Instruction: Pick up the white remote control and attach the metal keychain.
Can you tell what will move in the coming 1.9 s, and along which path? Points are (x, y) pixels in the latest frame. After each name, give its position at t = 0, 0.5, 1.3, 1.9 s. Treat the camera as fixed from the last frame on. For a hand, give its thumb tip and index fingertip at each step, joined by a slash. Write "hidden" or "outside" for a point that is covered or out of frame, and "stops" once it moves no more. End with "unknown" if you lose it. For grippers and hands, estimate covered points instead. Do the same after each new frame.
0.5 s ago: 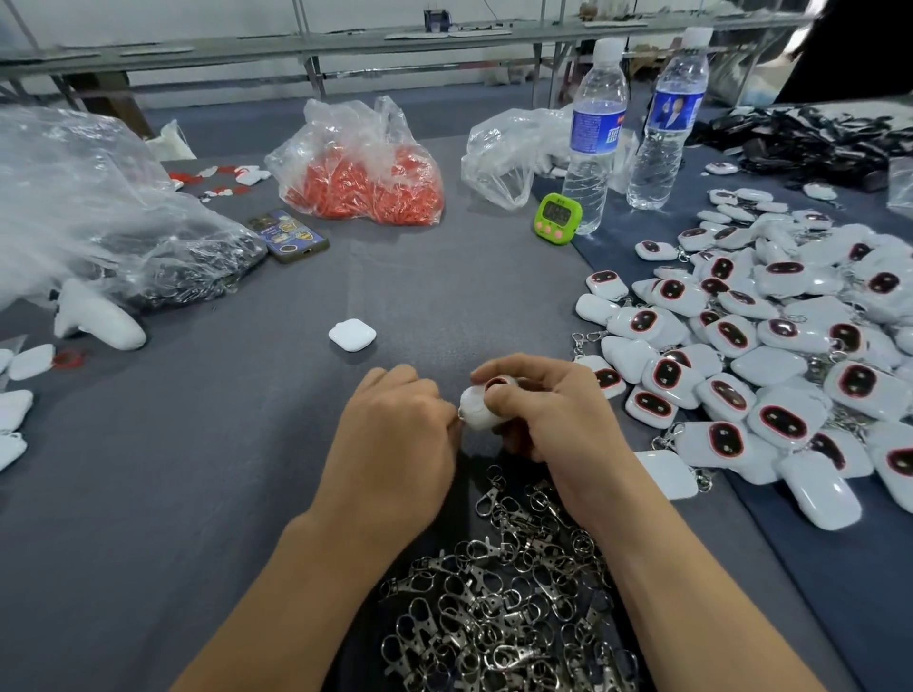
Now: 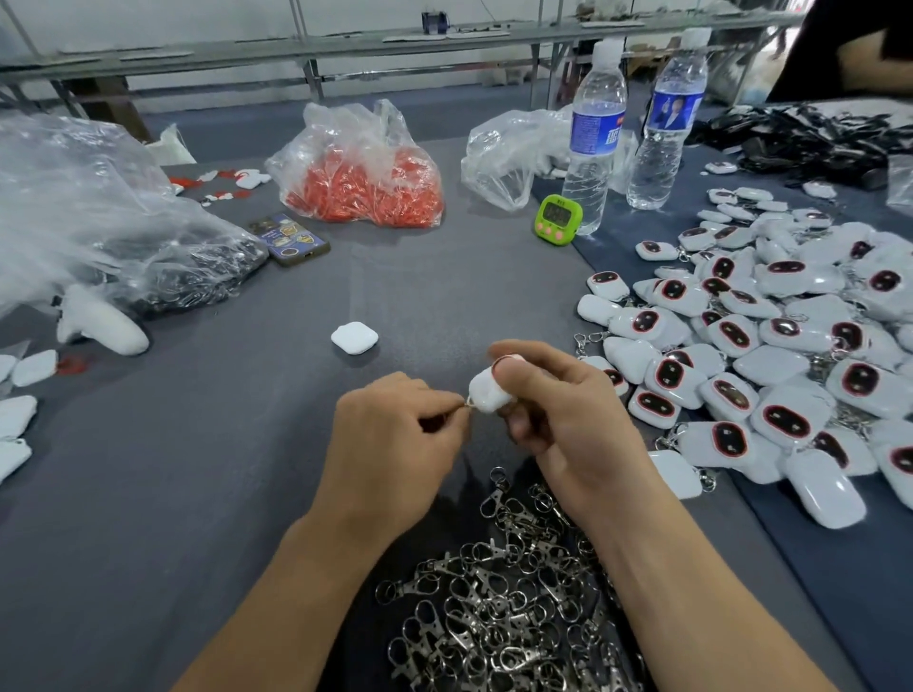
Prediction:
white remote control with red-black button panel: (495, 385) (498, 371) (525, 362) (506, 369)
metal keychain clasp: (465, 405) (481, 396) (497, 375) (460, 385)
left hand: (467, 407)/(463, 426) (476, 378)/(487, 365) (474, 412)/(483, 363) (460, 391)/(471, 379)
right hand: (490, 376)/(485, 358) (500, 370)/(482, 361) (530, 361)/(514, 348) (516, 377)/(504, 346)

